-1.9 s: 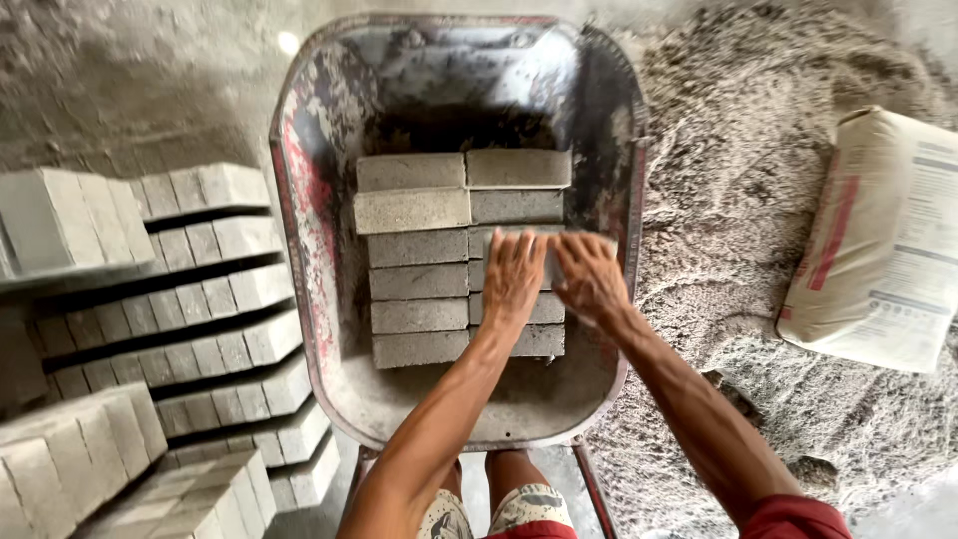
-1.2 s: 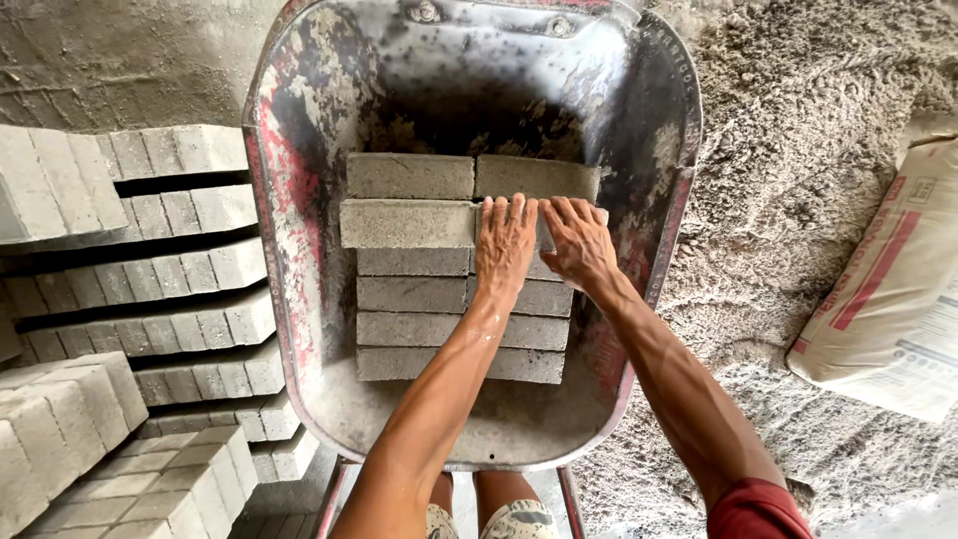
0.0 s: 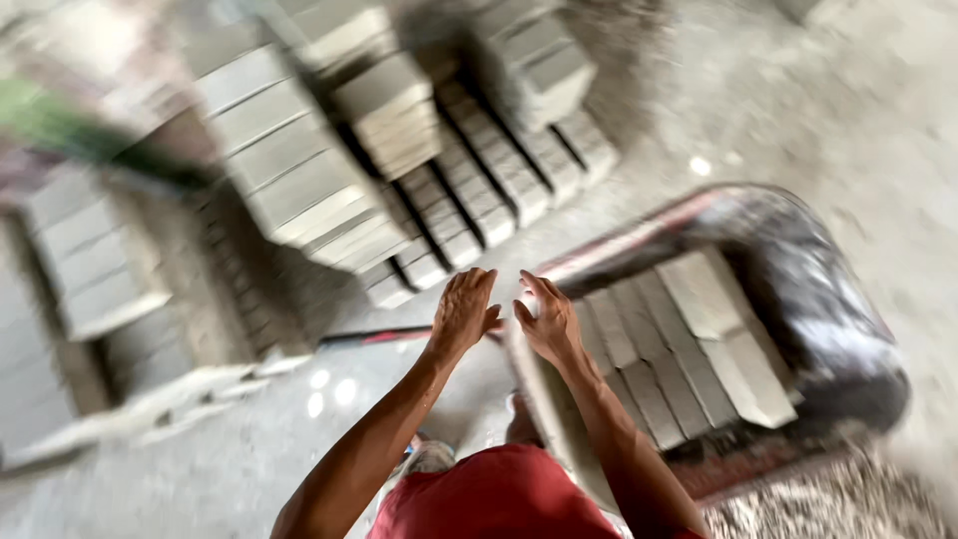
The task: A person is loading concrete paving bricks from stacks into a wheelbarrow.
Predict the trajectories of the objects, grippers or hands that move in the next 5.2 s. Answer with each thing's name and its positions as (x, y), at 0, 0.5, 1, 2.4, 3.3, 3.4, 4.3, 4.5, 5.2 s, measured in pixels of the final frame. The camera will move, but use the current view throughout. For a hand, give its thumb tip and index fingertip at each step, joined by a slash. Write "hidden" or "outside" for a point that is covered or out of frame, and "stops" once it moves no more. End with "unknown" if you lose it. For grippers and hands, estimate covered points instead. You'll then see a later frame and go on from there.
gray concrete paving brick: (112, 299) (112, 299) (112, 299) (105, 299) (103, 319) (108, 319) (169, 375) (264, 406) (545, 401)
left hand: (497, 311)/(494, 276) (172, 448)/(137, 427) (57, 416)/(23, 394) (69, 317)/(81, 319) (104, 352)/(89, 309) (102, 330)/(96, 310) (150, 388)/(159, 356) (245, 411)/(266, 385) (519, 390)/(556, 383)
right hand: (516, 304)/(519, 272) (187, 417)/(163, 394) (60, 384)/(50, 363) (102, 268)/(141, 270) (91, 337)/(102, 303) (111, 341)/(100, 308) (177, 403)/(179, 363) (261, 434)/(277, 396) (530, 420)/(564, 395)

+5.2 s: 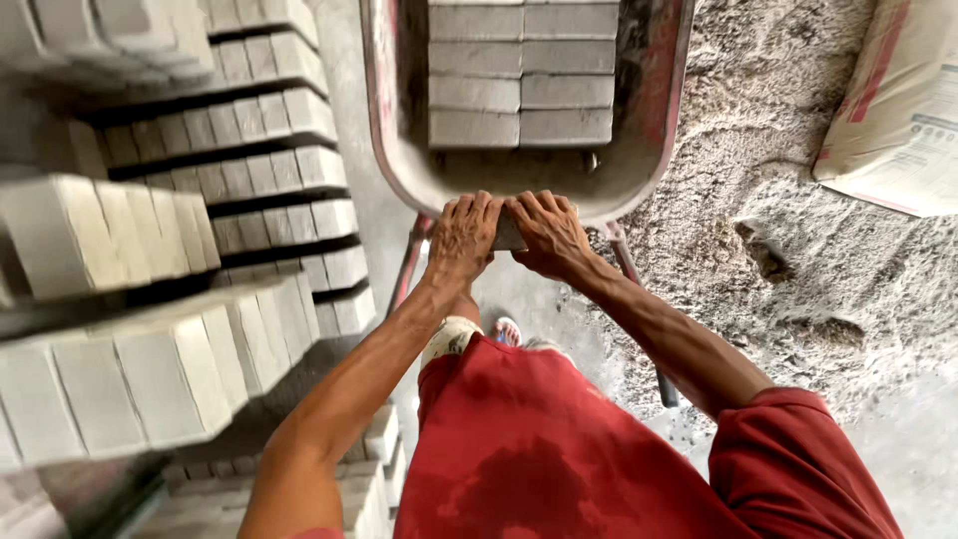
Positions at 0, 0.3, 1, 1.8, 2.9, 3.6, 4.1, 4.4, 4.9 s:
gray concrete paving brick: (507, 226) (491, 84) (483, 17) outside stops
left hand: (487, 248)/(494, 205) (472, 79)/(480, 49) (464, 17)/outside (451, 18)/outside outside outside outside outside outside
right hand: (521, 250)/(510, 203) (500, 114)/(495, 57) (492, 30)/outside (463, 14)/outside outside outside outside outside outside

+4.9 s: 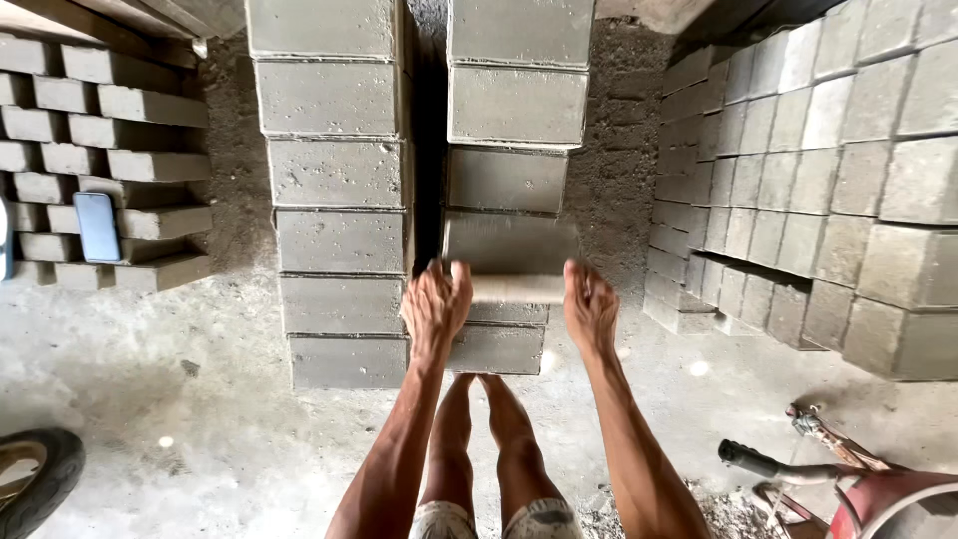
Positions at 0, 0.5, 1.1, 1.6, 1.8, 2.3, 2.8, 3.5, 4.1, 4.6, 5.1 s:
gray concrete paving brick: (509, 262) (501, 323) (509, 326) (597, 472) outside outside outside outside outside outside outside
left hand: (454, 262)/(452, 275) (464, 291)/(454, 311) (493, 331)/(503, 317) (549, 472)/(598, 453) outside outside outside outside outside outside outside
right hand: (576, 260)/(568, 279) (555, 308)/(558, 327) (508, 362)/(516, 327) (585, 517)/(624, 486) outside outside outside outside outside outside outside

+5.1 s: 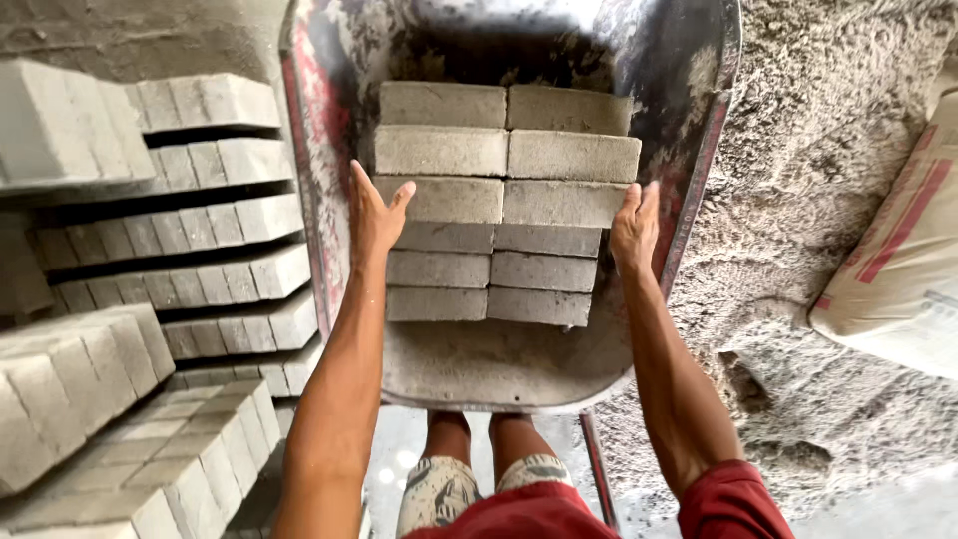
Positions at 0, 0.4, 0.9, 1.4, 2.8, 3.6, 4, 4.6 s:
left hand: (413, 184)/(355, 164) (404, 383)/(405, 386) outside outside outside outside outside outside
right hand: (634, 183)/(651, 182) (409, 376)/(408, 350) outside outside outside outside outside outside

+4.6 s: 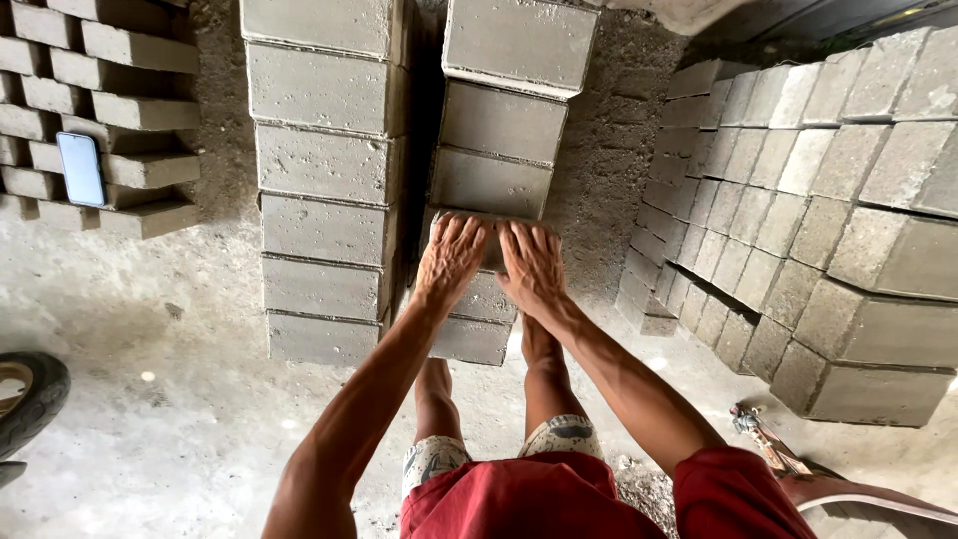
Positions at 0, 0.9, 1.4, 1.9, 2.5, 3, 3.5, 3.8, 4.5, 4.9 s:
gray concrete paving brick: (494, 243) outside outside outside outside outside outside outside outside hidden
left hand: (471, 248)/(480, 236) outside outside outside outside outside outside outside outside outside
right hand: (503, 273)/(505, 226) outside outside outside outside outside outside outside outside outside

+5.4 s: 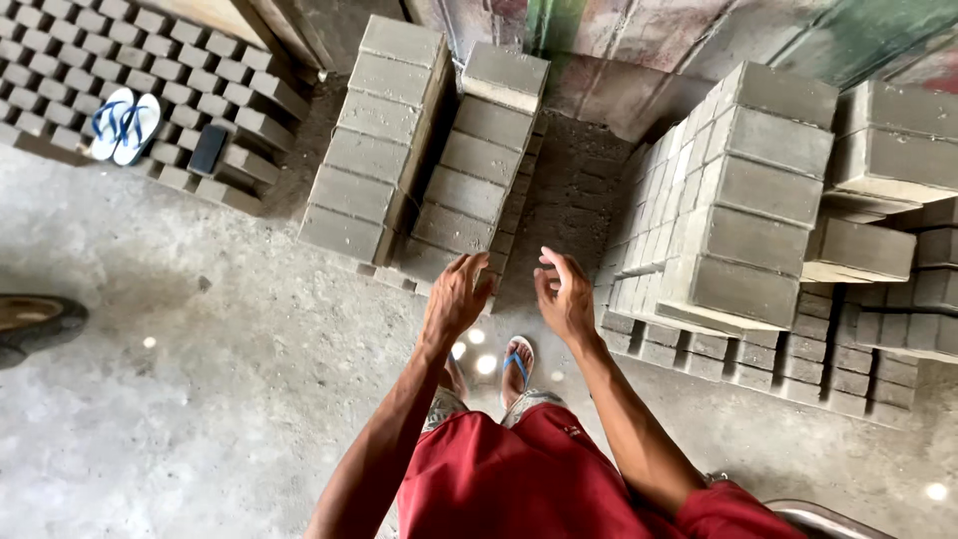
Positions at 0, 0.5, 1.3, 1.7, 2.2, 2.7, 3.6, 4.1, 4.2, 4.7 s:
gray concrete paving brick: (504, 75) (504, 75) (504, 73) (486, 130) (486, 142) (483, 150) (608, 433) outside outside outside
left hand: (491, 279)/(489, 259) (472, 138)/(469, 125) (476, 71)/(464, 70) (461, 114)/(451, 135) (465, 120)/(451, 115) (465, 156)/(477, 130) (578, 417)/(630, 423) outside outside outside
right hand: (539, 270)/(541, 250) (526, 145)/(535, 129) (530, 82)/(543, 91) (524, 118)/(531, 133) (523, 130)/(535, 146) (485, 169)/(488, 143) (583, 451)/(631, 437) outside outside outside

